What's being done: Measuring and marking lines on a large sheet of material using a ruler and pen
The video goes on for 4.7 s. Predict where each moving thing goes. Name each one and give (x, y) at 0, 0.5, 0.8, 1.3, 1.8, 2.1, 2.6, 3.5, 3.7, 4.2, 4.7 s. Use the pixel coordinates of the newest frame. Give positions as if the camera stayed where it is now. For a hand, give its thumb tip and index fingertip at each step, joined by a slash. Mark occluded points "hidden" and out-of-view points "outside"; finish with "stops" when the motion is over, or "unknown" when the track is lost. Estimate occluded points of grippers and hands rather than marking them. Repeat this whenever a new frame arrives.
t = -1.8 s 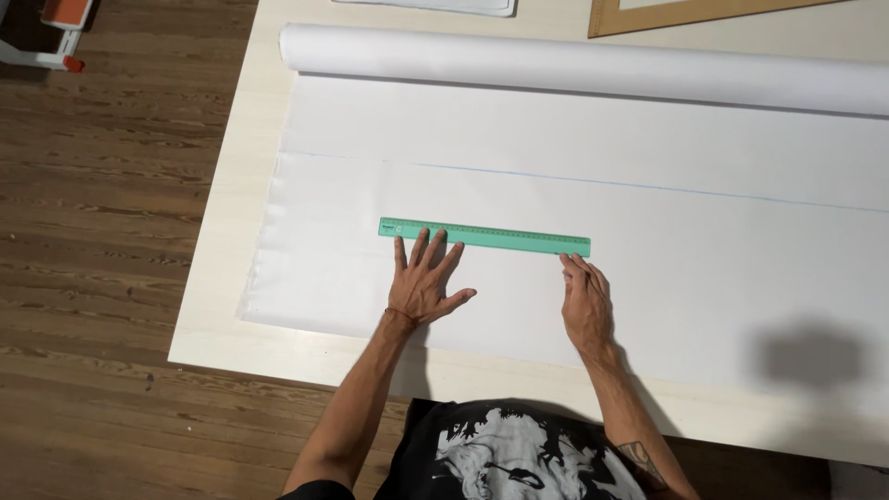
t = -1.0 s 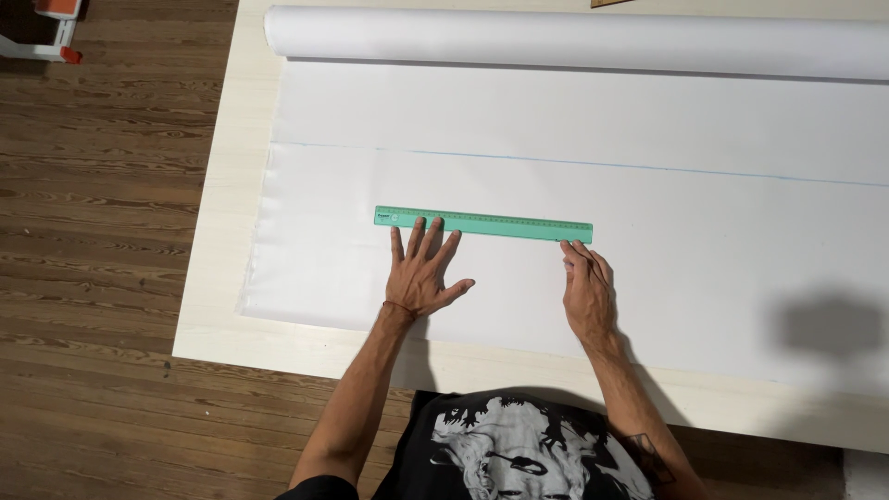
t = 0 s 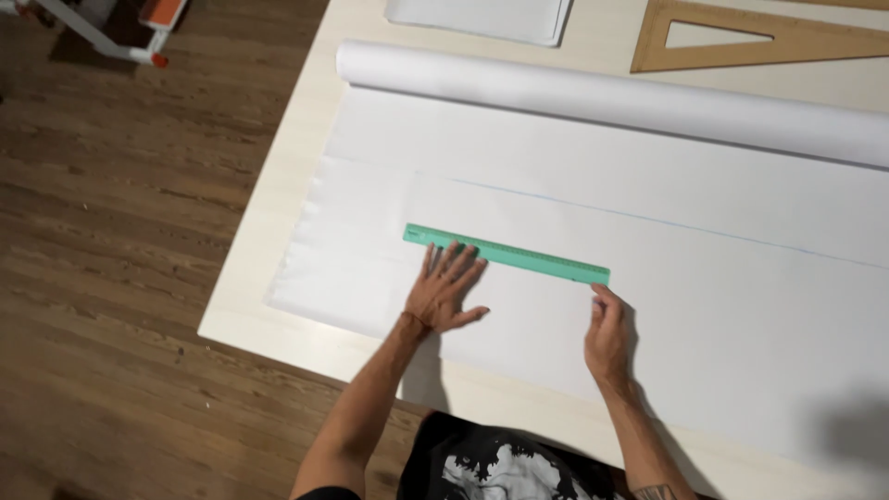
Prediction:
small blue marking chalk: hidden hidden (639, 307) (648, 298) (623, 252) (570, 238) hidden hidden hidden hidden hidden
left hand: (490, 311)/(487, 261) (416, 318)/(386, 208) (284, 404)/(188, 269) (474, 297)/(474, 257) (486, 304)/(482, 263) (489, 307)/(485, 262) stops
right hand: (598, 303)/(597, 292) (627, 304)/(624, 298) (642, 312)/(644, 303) (649, 303)/(653, 300) (623, 254)/(632, 252) (569, 237)/(575, 233) (492, 241)/(492, 238) stops

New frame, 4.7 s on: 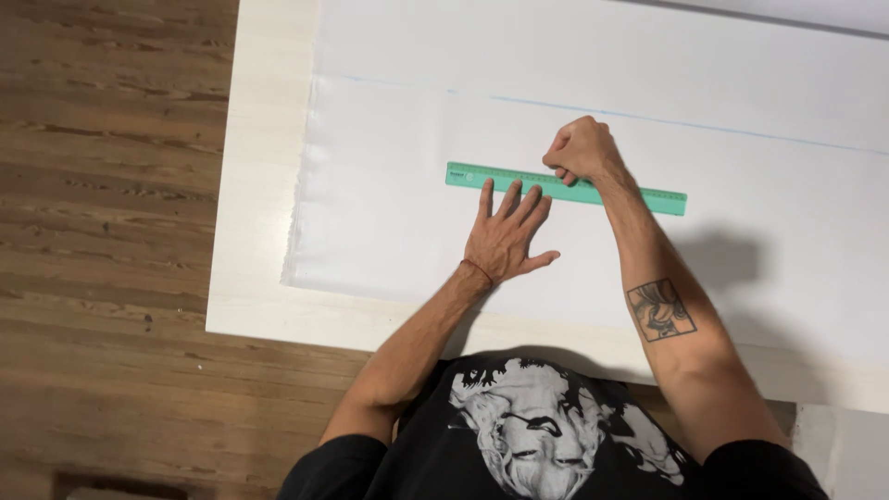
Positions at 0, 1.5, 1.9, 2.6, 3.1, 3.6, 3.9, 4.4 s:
green straight ruler: (567, 189) (568, 192) (569, 192) (566, 190) (506, 189) (465, 181) (460, 180) (468, 176)
small blue marking chalk: hidden hidden hidden (610, 141) (578, 242) hidden hidden hidden
left hand: (560, 255)/(549, 200) (558, 251)/(552, 201) (558, 251)/(553, 201) (561, 257)/(549, 199) (493, 253)/(483, 198) (443, 245)/(440, 189) (440, 245)/(436, 191) (440, 238)/(431, 180)
right hand: (546, 162)/(547, 162) (460, 157)/(459, 154) (459, 154)/(460, 154) (611, 144)/(613, 140) (588, 245)/(581, 237) (489, 211)/(488, 206) (466, 206)/(468, 204) (474, 199)/(475, 199)

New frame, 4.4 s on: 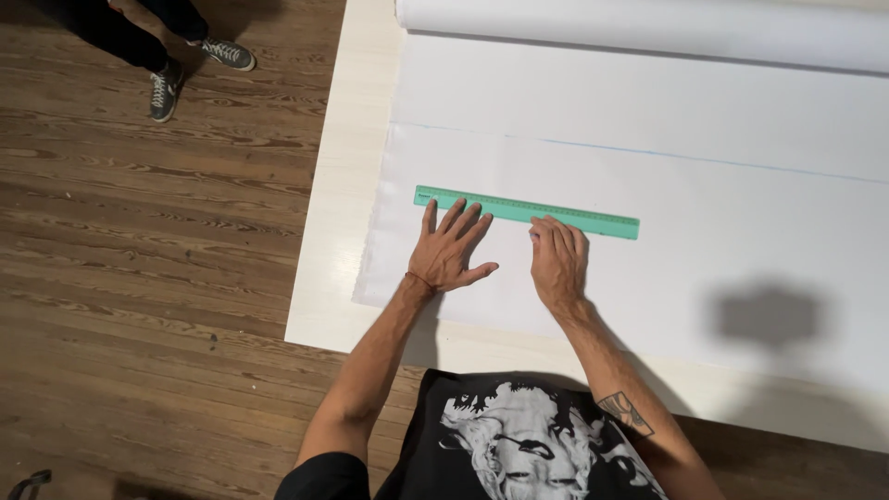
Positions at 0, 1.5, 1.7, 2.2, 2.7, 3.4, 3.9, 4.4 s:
small blue marking chalk: hidden (534, 230) hidden hidden hidden hidden (521, 163) (509, 258)
right hand: (531, 232)/(532, 232) (531, 230)/(533, 228) (536, 229)/(537, 226) (434, 184)/(435, 181) (432, 186)/(436, 183) (435, 184)/(438, 181) (521, 163)/(527, 159) (512, 257)/(512, 252)

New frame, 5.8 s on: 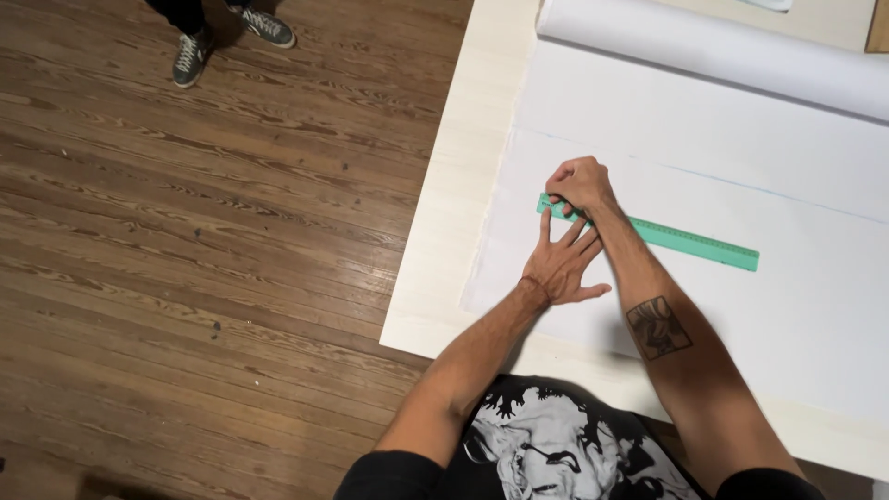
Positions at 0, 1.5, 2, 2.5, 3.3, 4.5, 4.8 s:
green straight ruler: (647, 232) (644, 230) (642, 227) (642, 227) (642, 227) (662, 253) (703, 282)
small blue marking chalk: hidden hidden hidden hidden (711, 311) (792, 305) (811, 303)
left hand: (608, 287)/(608, 233) (600, 272)/(616, 235) (533, 181)/(457, 167) (591, 231)/(559, 222) outside outside outside
right hand: (546, 192)/(547, 188) (563, 318)/(552, 314) outside unknown

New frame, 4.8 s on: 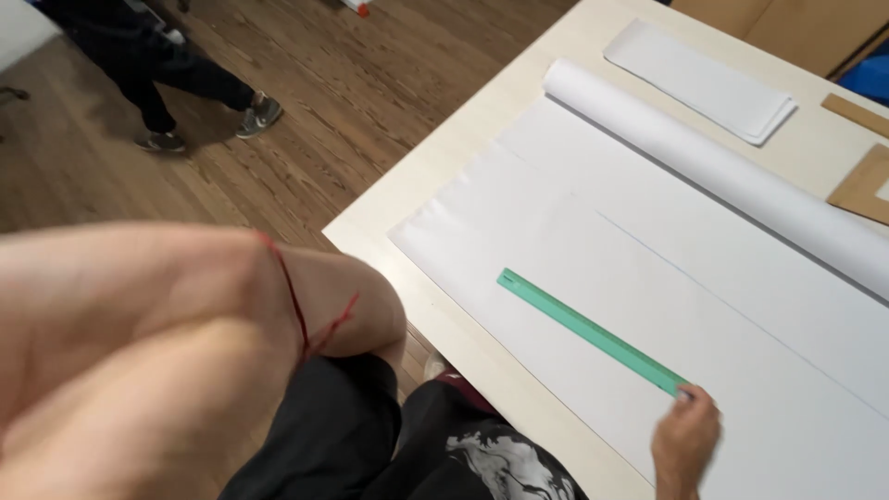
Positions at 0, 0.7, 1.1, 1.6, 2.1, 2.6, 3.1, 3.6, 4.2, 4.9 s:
green straight ruler: (594, 335) (597, 337) (587, 329) (601, 338) outside outside outside outside outside outside
small blue marking chalk: (683, 397) (703, 409) (629, 365) (577, 344) outside outside outside outside hidden hidden
left hand: (187, 201)/(55, 274) (419, 29)/(403, 32) (486, 115)/(449, 81) (518, 432)/(521, 421) outside outside outside outside outside outside
right hand: (684, 397)/(682, 384) (701, 403)/(703, 398) (628, 367)/(632, 348) (578, 352)/(581, 333) outside outside outside outside outside outside

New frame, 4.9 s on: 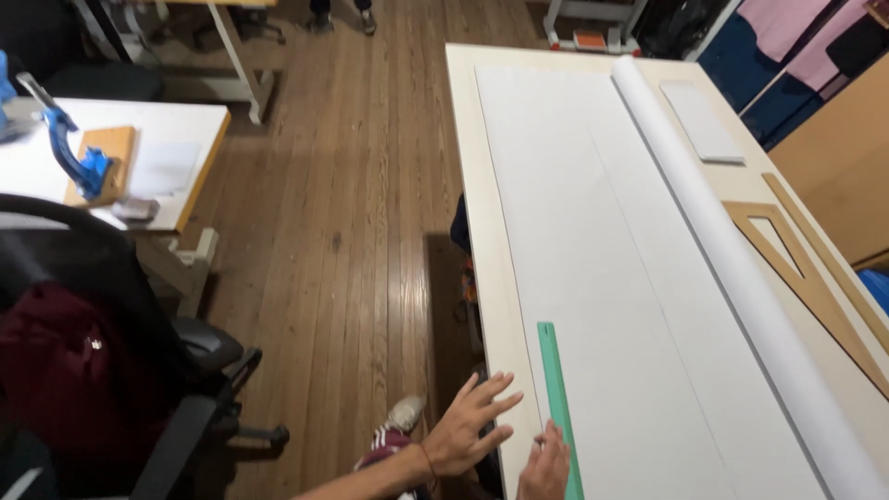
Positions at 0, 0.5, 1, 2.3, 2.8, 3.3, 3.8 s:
green straight ruler: (560, 414) (571, 425) (566, 420) outside outside outside outside
left hand: (511, 430)/(524, 393) outside outside outside outside outside outside
right hand: (537, 441)/(551, 418) (544, 462)/(563, 440) (541, 456)/(561, 438) outside outside outside outside

